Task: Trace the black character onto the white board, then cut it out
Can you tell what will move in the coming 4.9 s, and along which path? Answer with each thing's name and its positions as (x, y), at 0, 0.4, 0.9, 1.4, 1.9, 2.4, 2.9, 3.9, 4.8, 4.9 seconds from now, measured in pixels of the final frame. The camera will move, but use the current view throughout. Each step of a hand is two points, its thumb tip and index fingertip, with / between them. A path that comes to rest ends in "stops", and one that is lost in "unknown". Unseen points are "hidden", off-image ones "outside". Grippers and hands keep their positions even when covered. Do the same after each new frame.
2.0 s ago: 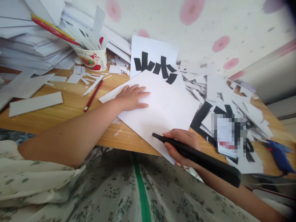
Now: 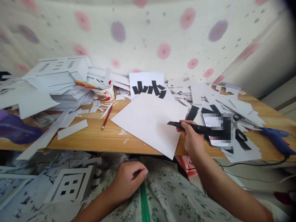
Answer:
black utility knife: (197, 129) (194, 128) (193, 131) (206, 138) (205, 139) (207, 141) (211, 142) (201, 143) (197, 142) (196, 142)
large white foam board: (150, 120) (150, 120) (148, 126) (150, 131) (149, 131) (142, 128) (147, 130) (146, 127) (144, 125) (144, 125)
curved white foam board offcut: hidden hidden hidden (145, 151) (145, 154) (149, 159) (147, 156) (146, 152) stops
left hand: (146, 167)/(146, 173) (160, 168)/(163, 154) (145, 153)/(150, 161) (146, 149)/(144, 145) (145, 151)/(145, 144) (146, 157)/(149, 151) (139, 151)/(143, 146) (156, 155)/(160, 156) (160, 159)/(162, 159) (160, 160)/(161, 162)
right hand: (183, 122)/(182, 122) (183, 122)/(180, 123) (179, 126)/(177, 127) (189, 132)/(186, 132) (190, 132)/(187, 132) (193, 134)/(188, 134) (194, 133)/(190, 132) (185, 133)/(183, 131) (182, 132)/(180, 132) (182, 132)/(180, 132)

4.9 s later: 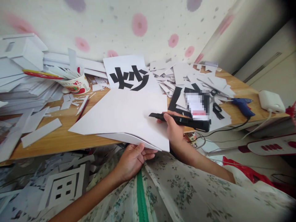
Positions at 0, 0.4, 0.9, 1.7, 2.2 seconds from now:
black utility knife: (179, 120) (181, 120) (186, 119) (192, 115) (240, 71)
large white foam board: (127, 114) (131, 114) (134, 113) (140, 111) (147, 98)
curved white foam board offcut: (128, 138) (135, 145) (81, 138) (25, 131) (25, 131)
left hand: (146, 144)/(148, 145) (146, 151)/(149, 154) (105, 141)/(110, 146) (78, 130)/(81, 125) (102, 138)/(105, 132)
right hand: (165, 114)/(164, 114) (166, 113)/(166, 113) (170, 112)/(168, 112) (178, 110)/(176, 105) (226, 65)/(213, 66)

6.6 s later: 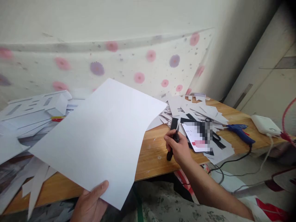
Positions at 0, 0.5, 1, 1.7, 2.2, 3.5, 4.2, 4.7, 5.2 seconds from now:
black utility knife: (173, 143) (168, 148) (178, 153) (176, 144) hidden (150, 169) (153, 177) (154, 182) (155, 187)
large white foam board: (102, 139) (101, 162) (114, 155) (123, 150) stops
left hand: (111, 178)/(104, 161) (95, 200)/(92, 181) (92, 179)/(98, 174) (110, 165)/(107, 167) (137, 180)/(140, 166) (134, 173)/(139, 166) stops
right hand: (164, 136)/(167, 138) (160, 154)/(160, 149) (177, 153)/(172, 141) (173, 143)/(170, 140) unknown

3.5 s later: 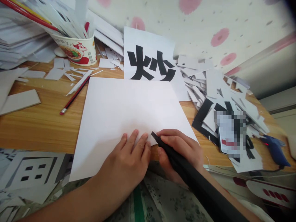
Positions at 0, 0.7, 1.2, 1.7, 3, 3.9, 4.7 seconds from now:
black utility knife: (185, 170) (183, 180) (185, 189) (185, 198) (192, 210) outside (184, 115)
large white foam board: (129, 114) (129, 114) (129, 114) (129, 114) (129, 114) (152, 117) (146, 104)
left hand: (143, 152)/(149, 143) (140, 152)/(148, 142) (140, 152)/(149, 143) (140, 152)/(148, 143) (138, 152)/(146, 144) (103, 150)/(127, 141) (135, 152)/(134, 123)
right hand: (163, 148)/(160, 144) (165, 157)/(162, 153) (166, 162)/(163, 159) (168, 168)/(163, 163) (176, 182)/(174, 179) (238, 188)/(234, 181) (155, 115)/(155, 111)

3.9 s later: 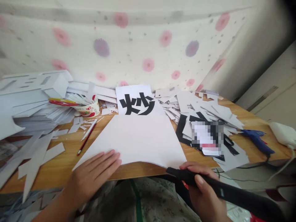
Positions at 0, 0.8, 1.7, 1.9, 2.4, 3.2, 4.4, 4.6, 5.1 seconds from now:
black utility knife: (217, 189) (153, 134) (150, 140) (151, 144) (151, 148) (154, 151) (159, 159) (160, 161) (161, 168)
large white foam board: (136, 141) (136, 132) stops
left hand: (106, 172)/(121, 161) (133, 175)/(129, 150) (128, 179)/(131, 151) (128, 179)/(131, 150) (126, 177)/(131, 149) (124, 177)/(130, 149) stops
right hand: (193, 175)/(190, 170) (136, 139)/(137, 137) (135, 144)/(132, 141) (137, 147)/(132, 144) (138, 147)/(133, 145) (141, 149)/(136, 147) (146, 155)/(142, 152) (146, 156)/(142, 153) (146, 160)/(142, 156)

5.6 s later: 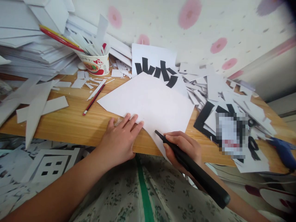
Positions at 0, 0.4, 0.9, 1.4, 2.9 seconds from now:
black utility knife: (189, 164) (191, 172) (193, 186) (191, 200) (214, 136)
left hand: (131, 147)/(142, 123) (131, 147)/(142, 124) (130, 148)/(143, 123) (132, 147)/(142, 122) (145, 140)/(145, 131)
right hand: (167, 147)/(165, 141) (168, 150)/(167, 145) (169, 158)/(168, 154) (169, 167)/(169, 164) (205, 127)/(203, 126)

